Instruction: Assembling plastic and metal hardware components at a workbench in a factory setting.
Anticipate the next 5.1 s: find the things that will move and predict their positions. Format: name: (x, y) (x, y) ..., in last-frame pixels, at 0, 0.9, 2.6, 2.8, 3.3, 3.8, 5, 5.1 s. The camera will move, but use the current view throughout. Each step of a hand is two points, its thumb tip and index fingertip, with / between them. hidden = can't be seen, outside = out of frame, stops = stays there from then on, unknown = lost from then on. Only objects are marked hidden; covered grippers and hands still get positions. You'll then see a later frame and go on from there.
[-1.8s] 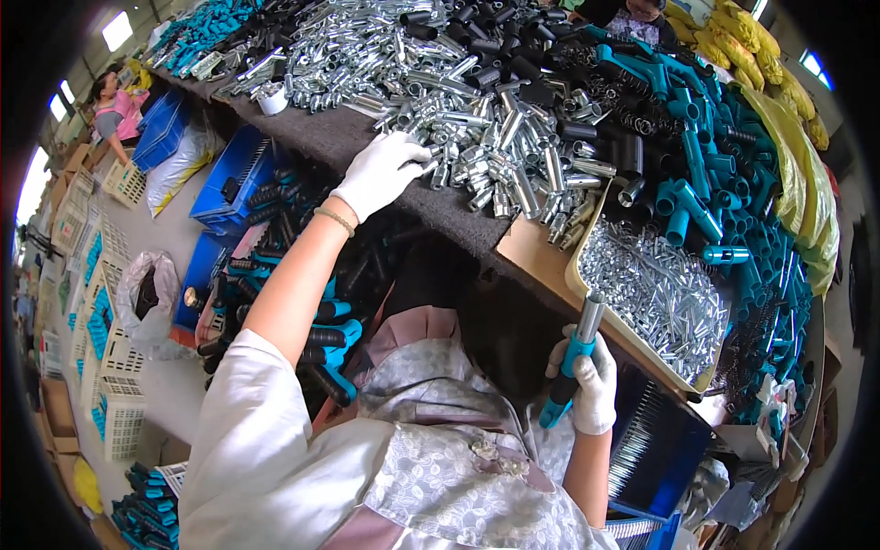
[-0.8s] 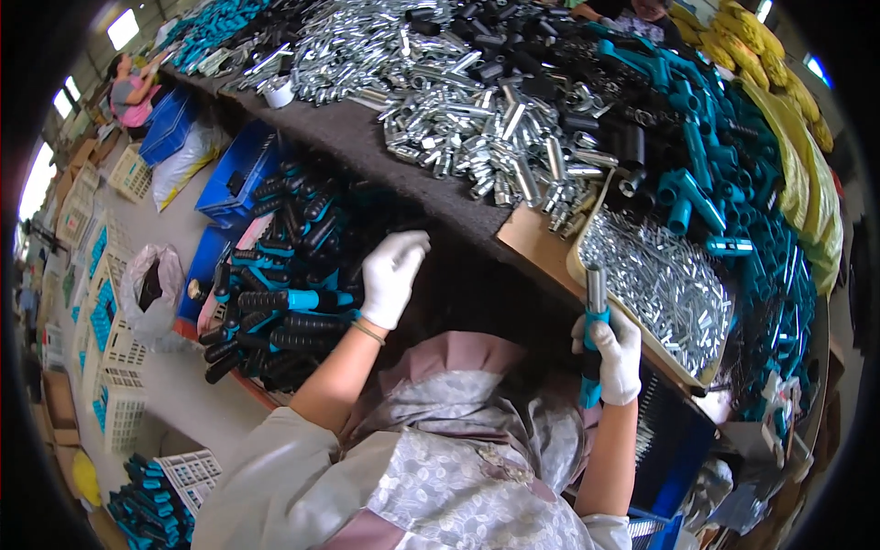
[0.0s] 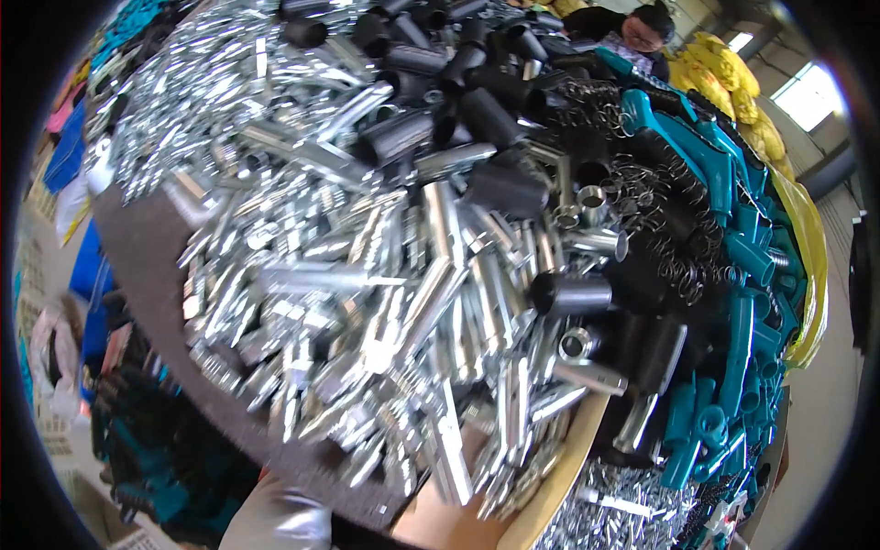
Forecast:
teal tool with black grip and metal barrel: hidden outside outside outside outside outside (389, 513) (390, 511)
short metal nozzle: hidden (273, 472) outside outside outside outside hidden hidden
left hand: (421, 349)/(423, 340) (269, 488)/(269, 478) outside outside outside outside outside/(406, 531) outside/(406, 531)
right hand: outside outside outside outside outside outside (397, 447)/(390, 441) (397, 450)/(389, 445)

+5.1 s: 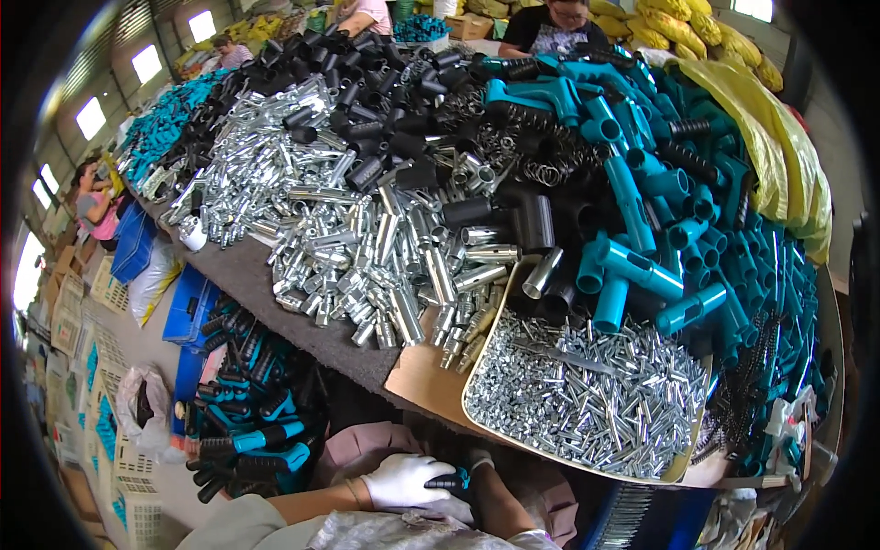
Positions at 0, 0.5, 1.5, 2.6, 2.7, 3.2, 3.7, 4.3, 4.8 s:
teal tool with black grip and metal barrel: (454, 481) (481, 464) (315, 420) (245, 332) hidden hidden hidden hidden hidden
wide metal sleeve: hidden hidden hidden hidden hidden (401, 320) (412, 336) (387, 390) (386, 385)
left hand: (448, 494)/(451, 473) (480, 483)/(476, 466) (302, 452)/(295, 405) (247, 337)/(233, 314) (235, 334)/(225, 315) (369, 307)/(376, 285) (354, 194)/(361, 189) (440, 157)/(447, 149) (336, 198)/(342, 186)
right hand: (466, 438)/(460, 435) (499, 451)/(492, 449) (539, 442)/(527, 436) (497, 450)/(488, 445) (491, 459)/(480, 452) (419, 365)/(428, 351) (424, 353)/(430, 336) (378, 405)/(393, 377) (378, 397)/(398, 377)

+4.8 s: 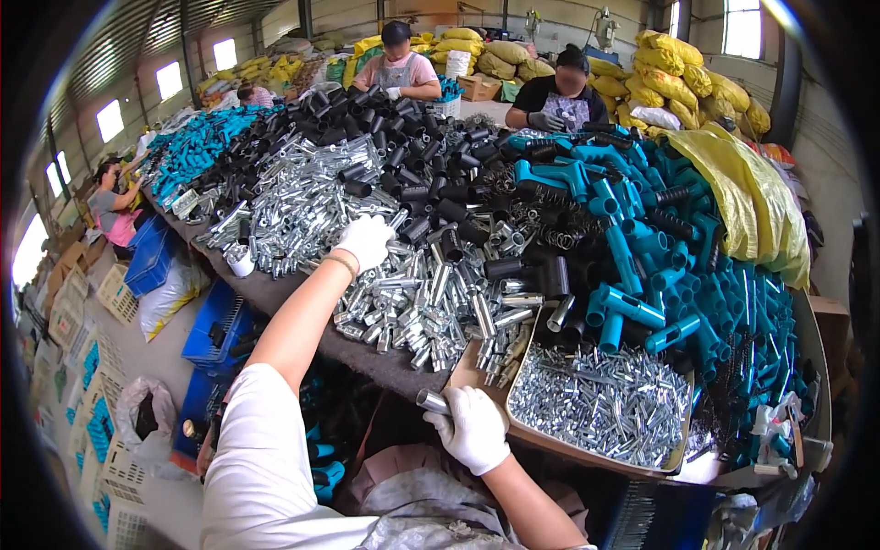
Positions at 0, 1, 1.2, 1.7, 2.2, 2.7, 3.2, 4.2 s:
wide metal sleeve: (435, 403) (459, 413) (469, 449) (491, 484) (452, 468) (525, 494) (506, 511) (504, 510)
long slotted metal tube: (393, 223) (390, 253) (428, 405) (476, 466) (475, 477) (492, 469) (490, 508) (485, 508)
left hand: (384, 250)/(388, 240) (378, 292)/(382, 260) (433, 422)/(442, 384) (499, 509)/(507, 468) (463, 488)/(450, 448) (491, 466)/(490, 430) (491, 522)/(513, 497) (486, 516)/(491, 500)
right hand: (427, 414)/(446, 397) (445, 427)/(457, 407) (458, 461)/(468, 438) (495, 491)/(475, 482) (608, 360)/(607, 357) (542, 503)/(530, 490) (520, 515)/(509, 498) (620, 529)/(618, 523)

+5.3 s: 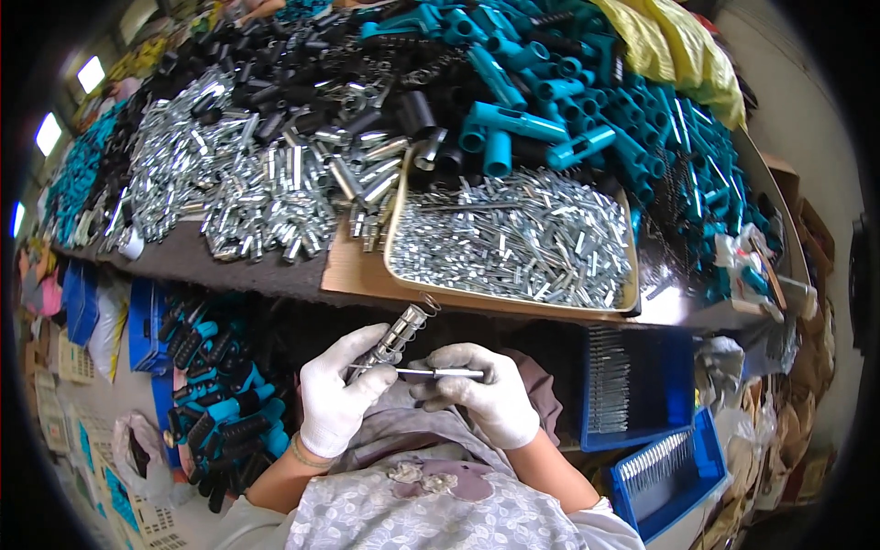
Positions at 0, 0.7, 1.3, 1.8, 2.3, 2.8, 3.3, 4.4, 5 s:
wide metal sleeve: (403, 331) (394, 329) (398, 349) (416, 381) (427, 383) (433, 397) (431, 368) (377, 351) (387, 335)
long slotted metal tube: (377, 357) (368, 353) (360, 370) (377, 391) (384, 395) (385, 403) (377, 387) (342, 369) (346, 352)
dark coil spring: (428, 305) (419, 306) (425, 330) (446, 373) (457, 374) (462, 390) (458, 356) (399, 335) hidden
thin metal rod with thick end: (440, 373) (428, 383) (496, 346) (488, 361) (483, 370) (472, 387) hidden hidden hidden
teal plastic tubular housing: (520, 122) (520, 122) (520, 122) (520, 122) (520, 122) (520, 122) (520, 122) (520, 125) (481, 294)
left hand: (397, 371)/(386, 331) (376, 363)/(376, 334) (384, 383)/(373, 346) (387, 394)/(389, 368) (406, 416)/(403, 376) (410, 427)/(413, 387) (404, 403)/(397, 364) (363, 382)/(356, 350) (369, 367)/(360, 330)
right hand: (444, 381)/(430, 361) (433, 398)/(428, 376) (514, 354)/(511, 348) (491, 372)/(492, 358) (483, 381)/(484, 366) (448, 406)/(462, 373) (462, 415)/(458, 355) (533, 132)/(530, 116) (490, 299)/(475, 287)

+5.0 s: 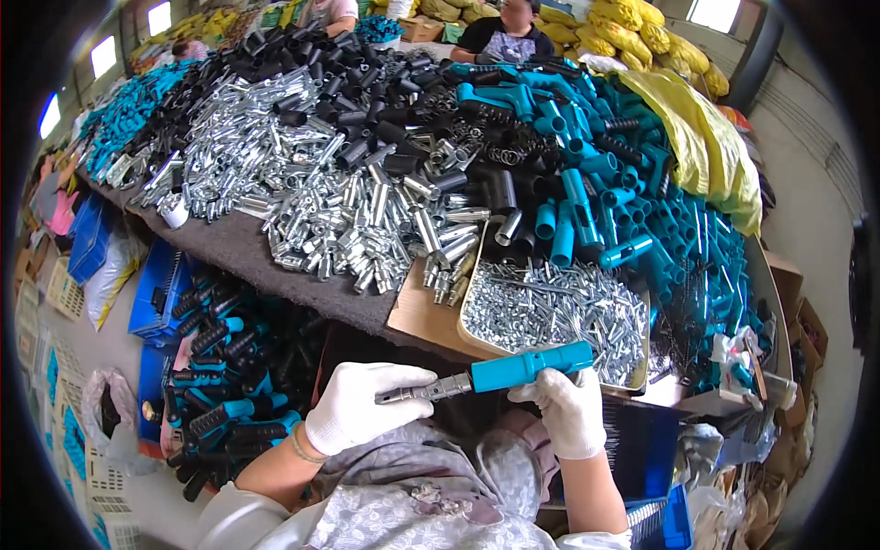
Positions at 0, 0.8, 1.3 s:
long slotted metal tube: (408, 395) (421, 454) (428, 468)
teal plastic tubular housing: (531, 366) (489, 457) (495, 462)
left hand: (427, 410)/(426, 378) (450, 485)/(458, 443) (457, 486)/(469, 445)
right hand: (543, 372)/(527, 359) (494, 470)/(497, 438) (499, 475)/(497, 447)

